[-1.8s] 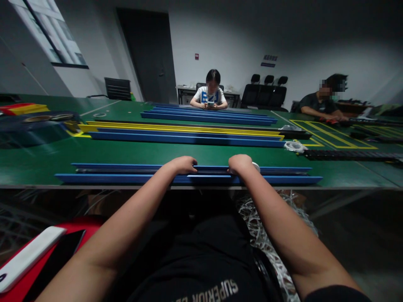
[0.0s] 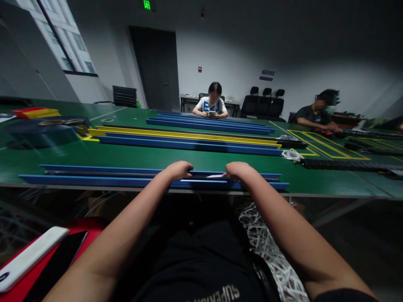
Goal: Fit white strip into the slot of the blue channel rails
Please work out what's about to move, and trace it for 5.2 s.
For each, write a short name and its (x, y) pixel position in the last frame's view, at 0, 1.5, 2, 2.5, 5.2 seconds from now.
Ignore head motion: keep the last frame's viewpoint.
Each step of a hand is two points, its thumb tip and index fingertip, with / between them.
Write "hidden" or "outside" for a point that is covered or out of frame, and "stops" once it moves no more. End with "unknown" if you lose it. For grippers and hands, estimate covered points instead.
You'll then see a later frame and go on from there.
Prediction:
long blue channel rail: (161, 178) (162, 179) (160, 179) (158, 178) (142, 177)
roll of white strip: (236, 175) hidden hidden (248, 176) hidden
left hand: (193, 177)/(190, 175) (204, 177)/(203, 175) (219, 179)/(218, 176) (219, 177)/(217, 176) (213, 177)/(211, 175)

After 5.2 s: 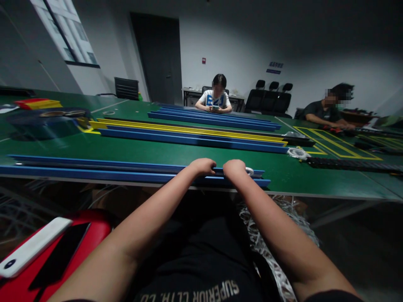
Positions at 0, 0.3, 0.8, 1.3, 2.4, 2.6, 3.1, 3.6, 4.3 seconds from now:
long blue channel rail: (142, 172) (139, 173) (138, 173) (137, 173) (133, 172) (108, 173) stops
roll of white strip: hidden (243, 174) (248, 174) (263, 172) (254, 177) (251, 177) (243, 177) (249, 170) (251, 172)
left hand: (214, 174)/(213, 172) (214, 174)/(213, 171) (214, 174)/(213, 171) (217, 174)/(214, 171) (218, 175)/(214, 173) (201, 174)/(197, 172) (194, 173)/(190, 170) stops

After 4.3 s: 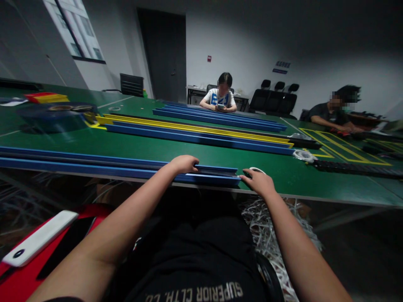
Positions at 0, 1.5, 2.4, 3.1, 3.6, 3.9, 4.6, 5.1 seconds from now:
long blue channel rail: (116, 167) (121, 167) (125, 166) (120, 167) stops
roll of white strip: (258, 173) (259, 172) (260, 172) (259, 173) (257, 172) (256, 172) (253, 170) (250, 167)
left hand: (200, 172)/(196, 168) (208, 172)/(209, 167) (236, 174)/(230, 173) stops

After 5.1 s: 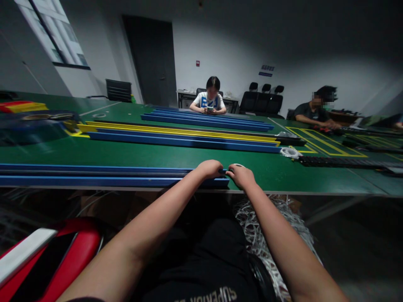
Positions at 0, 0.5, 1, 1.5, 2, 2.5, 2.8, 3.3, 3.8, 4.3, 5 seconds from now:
long blue channel rail: (101, 176) (104, 176) (104, 176) (106, 175) (101, 176) (97, 177) (94, 176) (96, 176) (107, 177) (154, 170) (156, 172)
roll of white strip: (238, 168) (236, 166) (239, 164) (240, 162) (240, 164) (240, 162) (245, 161) (242, 156) (226, 152) (221, 161) (226, 159)
left hand: (225, 176)/(219, 174) (224, 175)/(220, 174) (223, 176)/(220, 173) (223, 176)/(219, 173) (224, 176)/(220, 173) (182, 167)/(183, 164) (161, 182)/(162, 167) (165, 184)/(162, 168) (180, 185)/(176, 169) (213, 179)/(210, 165) (138, 166)/(135, 160)
right hand: (226, 173)/(229, 170) (226, 172)/(228, 169) (227, 165)/(231, 164) (230, 163)/(232, 163) (230, 164)/(231, 163) (232, 163)/(233, 161) (238, 164)/(240, 154) (239, 157)/(241, 154) (224, 155)/(226, 148) (222, 163)/(221, 158) (221, 163)/(224, 163)

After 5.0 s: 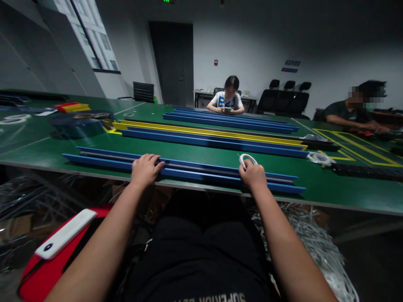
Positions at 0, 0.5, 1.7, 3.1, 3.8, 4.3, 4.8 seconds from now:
long blue channel rail: (179, 169) (218, 177) (228, 181) hidden (264, 173) (240, 178) (240, 176)
roll of white strip: (248, 162) (300, 169) (264, 171) stops
left hand: (165, 163)/(161, 158) (215, 175)/(209, 164) (207, 185)/(206, 180) (297, 5)/(289, 22) (235, 171)/(243, 158) (200, 182)/(206, 160) (195, 178)/(195, 163)
right hand: (242, 166)/(245, 165) (294, 173)/(295, 172) (251, 188)/(254, 174) unknown

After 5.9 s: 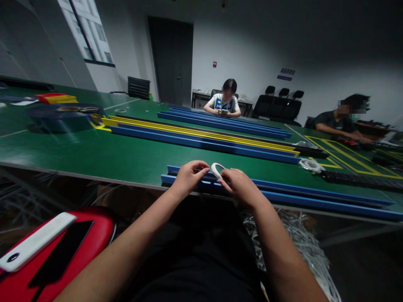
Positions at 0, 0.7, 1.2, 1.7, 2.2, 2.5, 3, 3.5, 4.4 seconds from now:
roll of white strip: (219, 171) (228, 170) (214, 166) (219, 163) (212, 173) (228, 166) (229, 168) (230, 172) (222, 174)
left hand: (210, 170)/(210, 168) (170, 163)/(167, 164) (200, 176)/(204, 175) (172, 168)/(172, 167) (166, 170)/(162, 168) (168, 173)/(165, 170) (169, 172)/(167, 168) (169, 173)/(173, 168) (188, 175)/(193, 173)
right hand: (220, 181)/(223, 182) (220, 173)/(224, 169) (210, 166)/(212, 163) (214, 163)/(216, 161) (206, 174)/(211, 172) (208, 178)/(212, 175) (211, 176)/(212, 174) (212, 176)/(211, 175) (211, 174)/(217, 173)

